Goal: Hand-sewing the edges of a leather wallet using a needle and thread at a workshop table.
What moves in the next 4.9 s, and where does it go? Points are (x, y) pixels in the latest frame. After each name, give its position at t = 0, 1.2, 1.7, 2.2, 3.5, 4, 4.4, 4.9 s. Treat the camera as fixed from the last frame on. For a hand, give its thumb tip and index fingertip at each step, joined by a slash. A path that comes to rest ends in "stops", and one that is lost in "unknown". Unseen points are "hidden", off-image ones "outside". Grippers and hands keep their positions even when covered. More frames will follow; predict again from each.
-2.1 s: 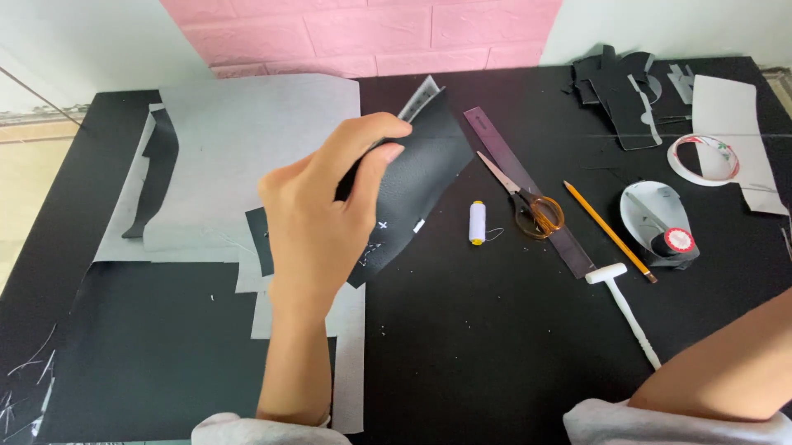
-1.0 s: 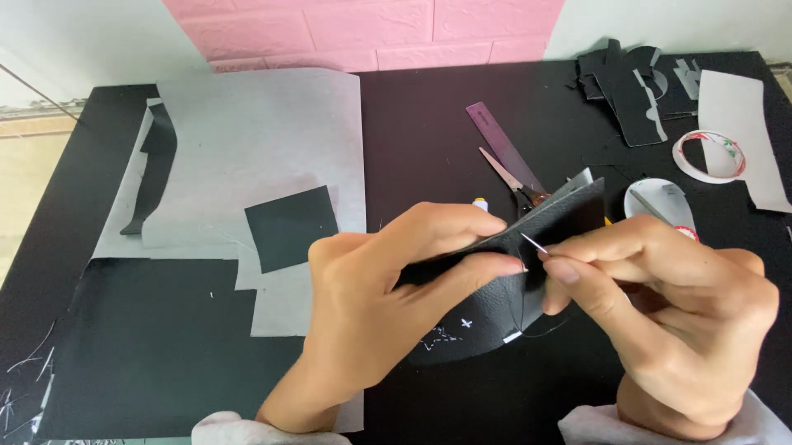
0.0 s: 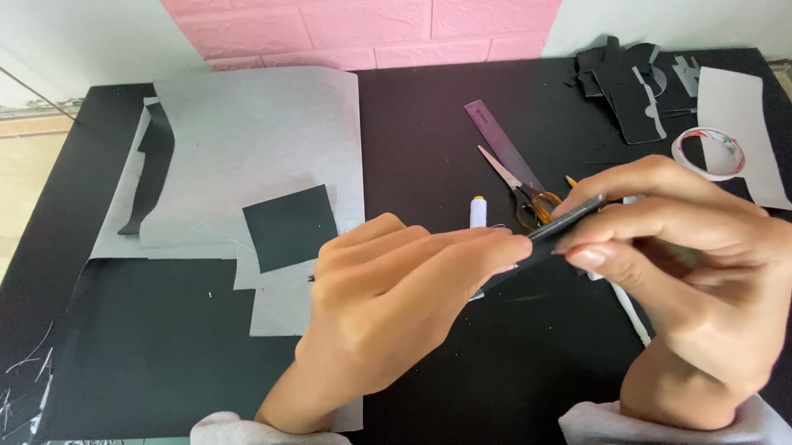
black leather wallet: (520, 257) (496, 309) (497, 306) (518, 273) (569, 277) (567, 281) (560, 284) (556, 269)
left hand: (473, 235)/(507, 253) (513, 275)/(511, 241) (511, 272)/(502, 249) (500, 248)/(504, 254) (493, 323)/(525, 322) (480, 340)/(534, 332) (494, 326)/(529, 324) (514, 301)/(525, 311)
right hand: (574, 241)/(570, 243) (565, 263)/(564, 281) (556, 264)/(553, 277) (551, 249)/(563, 276) (634, 305)/(618, 346) (619, 307)/(636, 369) (593, 309)/(592, 327) (596, 292)/(583, 311)

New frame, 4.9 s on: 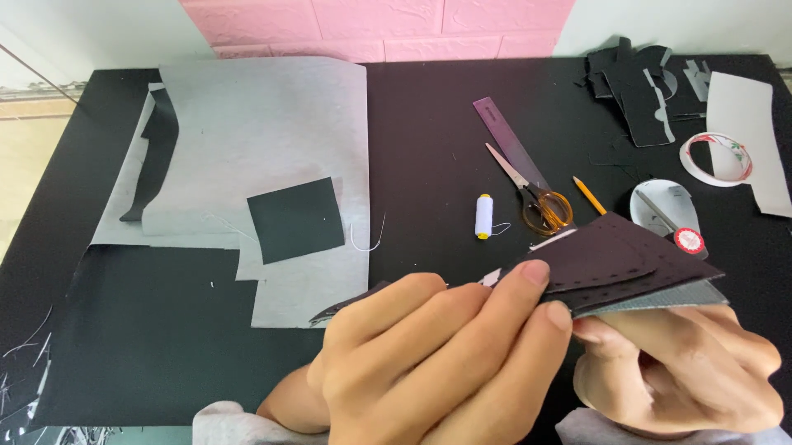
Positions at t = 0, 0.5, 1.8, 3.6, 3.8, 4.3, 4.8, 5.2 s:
black leather wallet: (588, 272) (562, 220) (544, 250) (511, 267) (556, 293) (538, 214) (530, 233) (537, 241)
sewing needle with thread: hidden (549, 257) (532, 211) (745, 160) (723, 168) (658, 193) (574, 226) (579, 227)
left hand: (544, 304)/(552, 314) (491, 280)/(508, 251) (481, 212)/(503, 242) (505, 238)/(506, 218) (531, 245)/(532, 241) (532, 217)/(548, 166) (505, 198)/(538, 165) (514, 205)/(503, 223)
right hand: (611, 296)/(597, 314) (558, 266)/(537, 266) (529, 231)/(525, 239) outside (633, 213)/(631, 220) (584, 189)/(576, 196) (603, 221)/(590, 226) (606, 221)/(599, 232)

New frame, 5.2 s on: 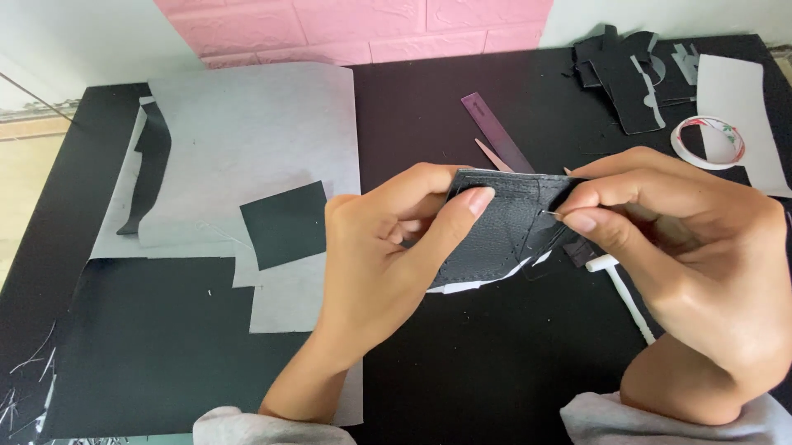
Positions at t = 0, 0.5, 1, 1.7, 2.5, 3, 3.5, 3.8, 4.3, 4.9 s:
black leather wallet: (507, 230) (506, 237) (511, 258) (509, 269) (505, 222) (516, 265) (524, 268) (514, 263) (472, 256) (496, 268)
sewing needle with thread: (551, 214) (549, 221) (553, 222) (556, 239) hidden hidden hidden hidden hidden hidden
left hand: (478, 195)/(471, 214) (489, 196)/(500, 183) (494, 220)/(501, 211) (510, 244)/(515, 230) (526, 320)/(549, 316) (518, 374)/(566, 343) (518, 376)/(528, 366) (409, 386)/(438, 394) (521, 351)/(520, 326) (527, 388)/(544, 335)
right hand: (575, 207)/(570, 218) (574, 212)/(567, 233) (587, 221)/(586, 218) (591, 242)/(579, 236) (579, 289)/(577, 282) (576, 322)/(578, 364) (597, 329)/(611, 346) (585, 322)/(600, 384) (588, 311)/(642, 294) (597, 313)/(586, 385)

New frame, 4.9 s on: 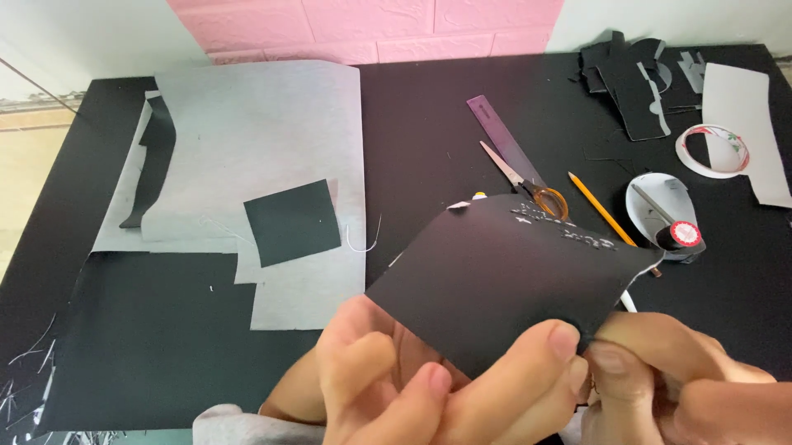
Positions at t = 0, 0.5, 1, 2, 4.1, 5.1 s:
black leather wallet: (507, 272) (468, 276) (500, 220) (475, 228) (527, 305) (502, 232)
left hand: (538, 394)/(556, 341) (509, 369)/(526, 367) (517, 397)/(556, 362) (543, 322)/(530, 334) (477, 251)/(453, 215) (488, 210)/(494, 181)
right hand: (605, 320)/(591, 391) (577, 320)/(563, 328) (587, 291)/(569, 300) (577, 274)/(565, 279) (650, 167)/(653, 153) (575, 189)/(578, 196)

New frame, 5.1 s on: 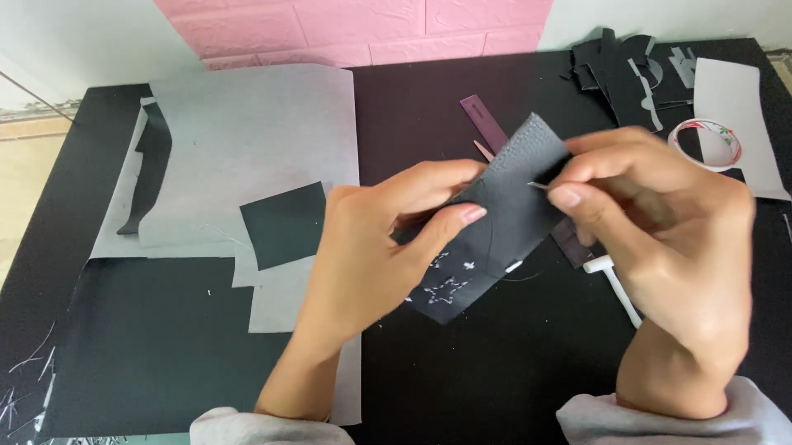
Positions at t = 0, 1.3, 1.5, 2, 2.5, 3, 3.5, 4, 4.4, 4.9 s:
black leather wallet: (493, 229) (496, 307) (501, 306) (505, 291) (502, 285) (536, 201) (525, 226) (519, 237) (528, 239) (524, 188)
sewing needle with thread: (540, 185) (542, 247) (540, 252) (538, 252) (534, 247) (541, 242) hidden hidden hidden (519, 210)
left hand: (477, 207)/(483, 179) (493, 277)/(496, 246) (491, 276)/(497, 248) (491, 274)/(495, 247) (488, 267)/(491, 248) (488, 257)/(498, 241) (469, 261)/(515, 286) (498, 282)/(525, 304) (515, 303)/(533, 304) (457, 208)/(482, 221)
right hand: (564, 184)/(567, 191) (572, 246)/(574, 250) (575, 248)/(576, 256) (572, 248)/(573, 254) (565, 238)/(569, 246) (566, 239)/(569, 241) (591, 258)/(590, 272) (595, 290)/(590, 319) (598, 294)/(596, 320) (530, 220)/(523, 238)

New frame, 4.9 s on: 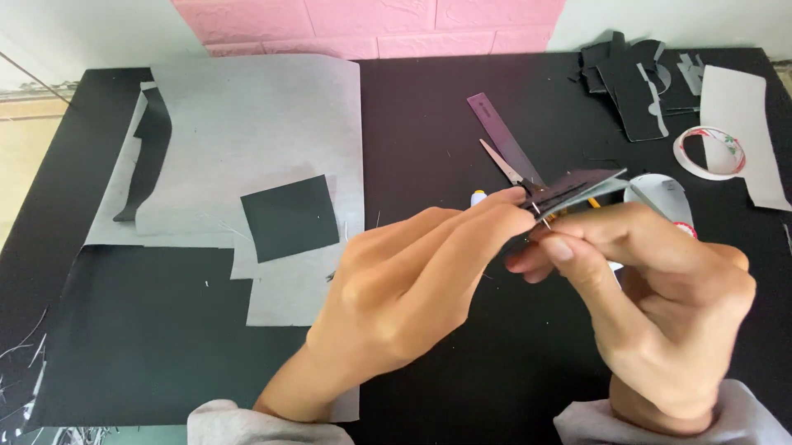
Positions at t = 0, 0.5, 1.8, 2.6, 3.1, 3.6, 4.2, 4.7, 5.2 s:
black leather wallet: (557, 198) (541, 239) (484, 270) (463, 283) (492, 323) (521, 212) (527, 220) (523, 230) (534, 276)
sewing needle with thread: (542, 218) (526, 245) hidden hidden hidden hidden (564, 207) (551, 215) (563, 240)
left hand: (483, 215)/(511, 230) (461, 234)/(491, 244) (491, 234)/(494, 227) (477, 237)/(494, 218) (489, 272)/(488, 279) (486, 201)/(515, 150) (501, 191)/(497, 172) (499, 186)/(497, 198) (522, 231)/(526, 233)
right hand: (554, 229)/(545, 246) (561, 214)/(542, 225) (711, 96)/(734, 58) unknown

